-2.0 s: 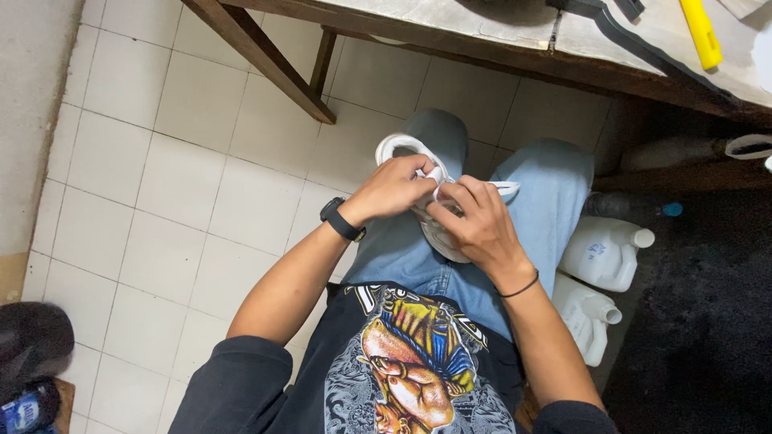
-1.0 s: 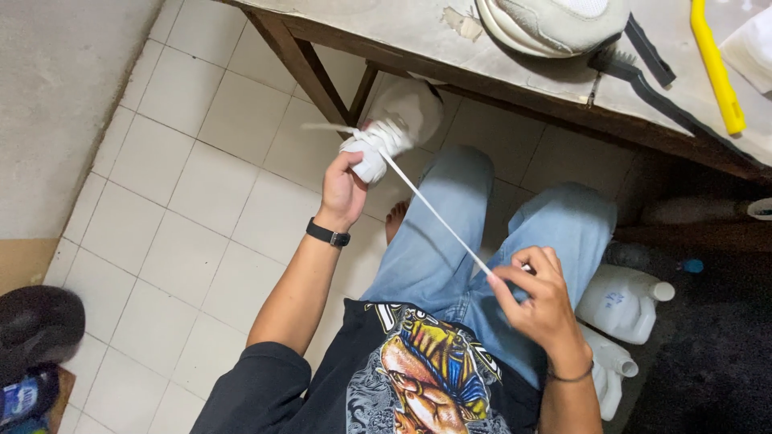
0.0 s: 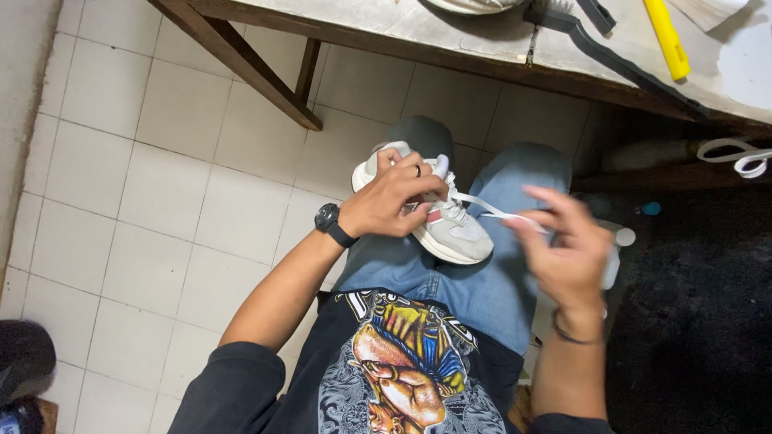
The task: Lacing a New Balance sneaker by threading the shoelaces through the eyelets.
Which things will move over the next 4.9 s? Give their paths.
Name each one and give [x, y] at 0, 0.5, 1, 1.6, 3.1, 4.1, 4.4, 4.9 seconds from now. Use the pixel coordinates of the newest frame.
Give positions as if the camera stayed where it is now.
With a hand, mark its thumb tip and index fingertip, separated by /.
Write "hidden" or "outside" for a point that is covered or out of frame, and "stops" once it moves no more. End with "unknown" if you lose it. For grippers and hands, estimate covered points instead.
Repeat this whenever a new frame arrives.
white New Balance sneaker: [428, 207] [432, 204] [432, 204] [427, 219] [411, 225] [401, 227] stops
white shoelace: [473, 203] [459, 197] [451, 204] [441, 222] [441, 208] [468, 213] [482, 218] [399, 221]
left hand: [431, 209]/[441, 199] [448, 235]/[449, 187] [442, 220]/[449, 189] [424, 235]/[430, 221] [397, 226]/[401, 203] [411, 203]/[391, 213] [396, 209]/[409, 183] [389, 202]/[399, 200]
right hand: [508, 218]/[525, 193] [457, 202]/[460, 201] [452, 205]/[456, 208] [440, 204]/[438, 199] [540, 161]/[536, 157] [576, 190]/[574, 210] [724, 208]/[709, 237] [414, 222]/[436, 210]

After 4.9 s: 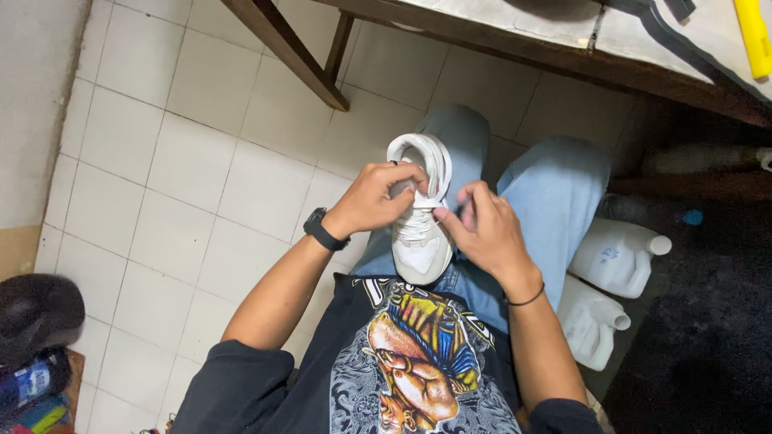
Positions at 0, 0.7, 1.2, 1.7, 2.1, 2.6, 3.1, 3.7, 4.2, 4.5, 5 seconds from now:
white New Balance sneaker: [421, 212] [418, 215] [419, 214] [424, 215] [425, 214] [422, 217] [422, 217] [425, 215] [422, 216] [425, 219] [438, 196]
white shoelace: [422, 211] [427, 213] [506, 203] [432, 208] [433, 211] [431, 217] [432, 215] [383, 188] [528, 197] [443, 211] [454, 196]
left hand: [414, 191]/[425, 190] [411, 204]/[436, 201] [424, 194]/[427, 198] [429, 197]/[431, 195] [435, 206]/[437, 198] [440, 194]/[445, 191] [434, 198]/[425, 194] [249, 155]/[256, 161] [468, 229]/[513, 209] [432, 203]/[456, 178] [436, 184]/[452, 157]
right hand: [437, 213]/[461, 202] [452, 205]/[452, 235] [674, 180]/[664, 218] [460, 202]/[461, 194] [449, 198]/[448, 197] [447, 219]/[453, 208] [446, 219]/[453, 214] [446, 213]/[452, 210] [442, 220]/[453, 190] [431, 217]/[456, 226] [444, 222]/[452, 235]

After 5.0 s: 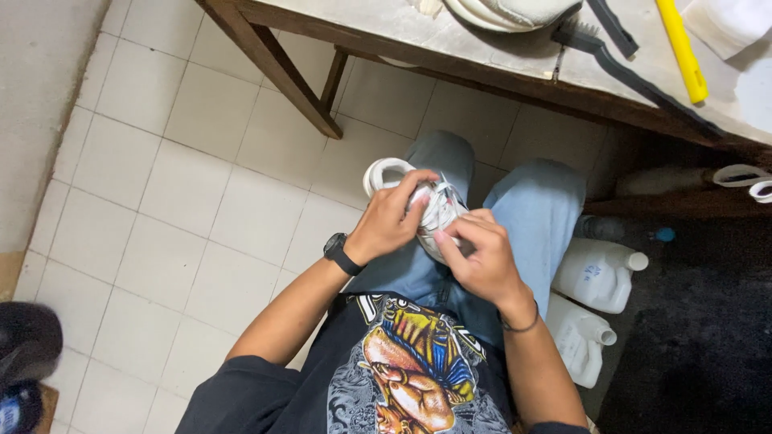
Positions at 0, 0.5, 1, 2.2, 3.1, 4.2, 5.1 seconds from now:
white New Balance sneaker: [428, 211] [438, 219] [448, 224] [442, 230] [423, 238] [418, 220] [417, 223]
white shoelace: [444, 211] [530, 215] [481, 209] [457, 226] [462, 217] [429, 211] [426, 213]
left hand: [427, 201]/[440, 176] [424, 219]/[439, 183] [459, 253]/[461, 203] [446, 225]/[444, 209] [433, 220]/[433, 201] [416, 196]/[426, 185] [426, 199]/[430, 193]
right hand: [435, 235]/[443, 247] [701, 262]/[670, 271] [487, 226]/[495, 200] [457, 216]/[458, 207] [535, 197]/[533, 216] [451, 199]/[450, 198] [442, 202]/[442, 172]

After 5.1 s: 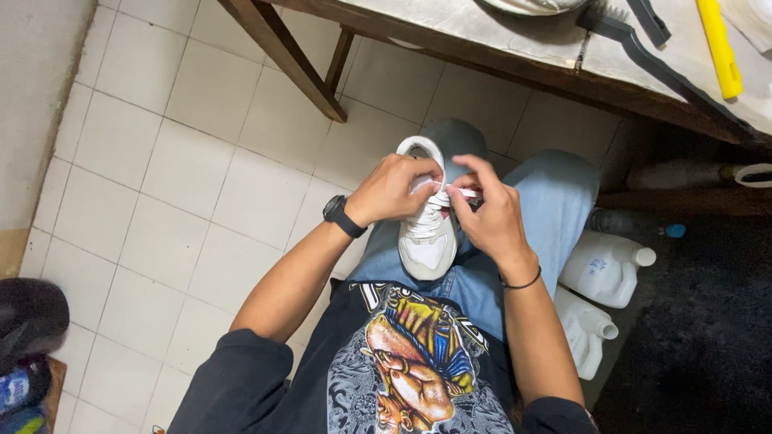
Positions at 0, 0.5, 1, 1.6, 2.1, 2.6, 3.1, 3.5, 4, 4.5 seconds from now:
white New Balance sneaker: [425, 212] [423, 213] [429, 214] [426, 214] [429, 216] [431, 215] [437, 214] [450, 207] [452, 200] [452, 200]
white shoelace: [434, 203] [426, 211] [437, 205] [420, 191] [473, 200] [451, 198] [475, 195] [533, 196] [478, 176] [477, 183]
left hand: [434, 188]/[439, 182] [440, 184]/[444, 183] [447, 191]/[441, 190] [357, 166]/[358, 174] [476, 206]/[480, 186] [457, 192]/[462, 164] [431, 219]/[460, 178] [462, 204]/[466, 170] [470, 200]/[468, 165] [464, 197]/[472, 172]
right hand: [451, 191]/[453, 160] [438, 201]/[442, 199] [451, 203]/[466, 212] [451, 202]/[457, 200] [442, 213]/[459, 172] [469, 192]/[460, 201] [535, 225]/[530, 243] [711, 227]/[672, 264] [477, 184]/[479, 182] [476, 184]/[483, 188]

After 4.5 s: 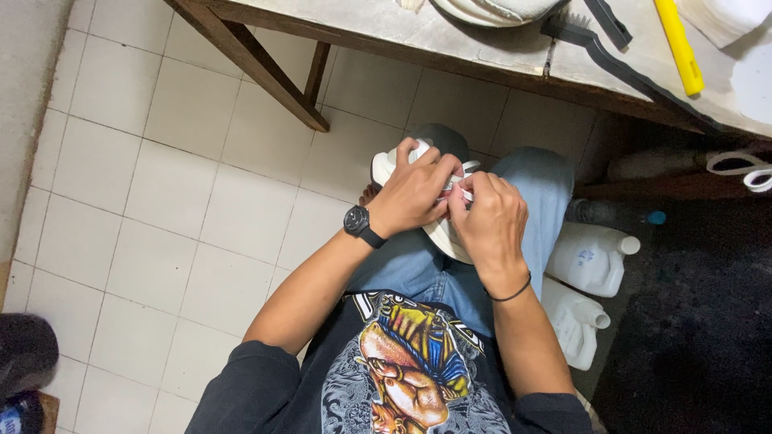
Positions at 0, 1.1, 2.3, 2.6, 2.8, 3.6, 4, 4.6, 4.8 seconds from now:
white New Balance sneaker: [437, 205] [428, 216] [422, 221] [418, 224] [415, 223] [428, 236] [428, 236] [429, 229] [426, 230]
white shoelace: [460, 187] [439, 205] [446, 188] [422, 209] [433, 212] [431, 244] [453, 174] [432, 203] [426, 227]
left hand: [449, 201]/[454, 176] [419, 218]/[431, 203] [418, 228]/[402, 194] [423, 224]/[421, 185] [413, 221]/[414, 180] [415, 239]/[428, 233] [444, 219]/[447, 213] [424, 202]/[440, 191] [419, 205]/[447, 200]
right hand: [459, 188]/[466, 192] [440, 188]/[442, 189] [519, 174]/[523, 173] [426, 215]/[431, 173] [451, 218]/[467, 225] [445, 202]/[467, 198] [475, 147]/[485, 173] [441, 207]/[445, 224] [436, 207]/[440, 221]

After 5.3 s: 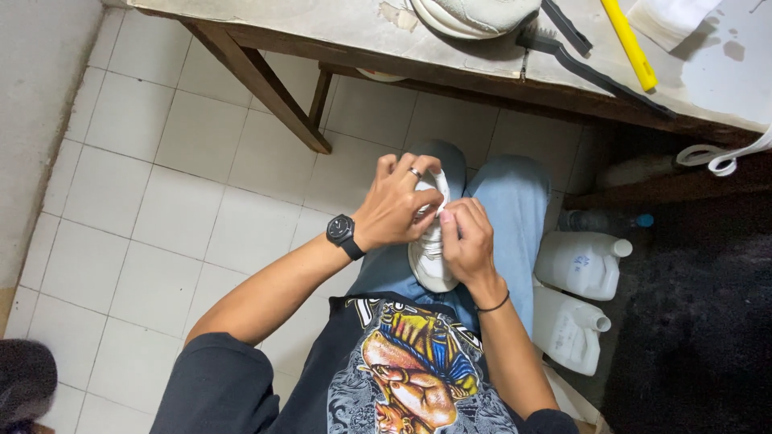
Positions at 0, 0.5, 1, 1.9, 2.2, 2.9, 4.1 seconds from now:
white New Balance sneaker: [432, 229] [432, 228] [430, 228] [429, 225] [430, 223] [429, 221] [407, 215]
white shoelace: [434, 223] [450, 213] [435, 204] [425, 205] [429, 198] [429, 210] [409, 212]
left hand: [436, 209]/[432, 206] [445, 194]/[444, 191] [426, 181]/[423, 178] [425, 171]/[418, 166] [425, 174]/[427, 162] [424, 204]/[420, 196] [403, 183]/[396, 193]
right hand: [445, 210]/[444, 226] [428, 210]/[445, 217] [422, 202]/[440, 191] [430, 203]/[445, 194] [430, 205]/[446, 190] [434, 213]/[445, 198] [401, 272]/[432, 192]

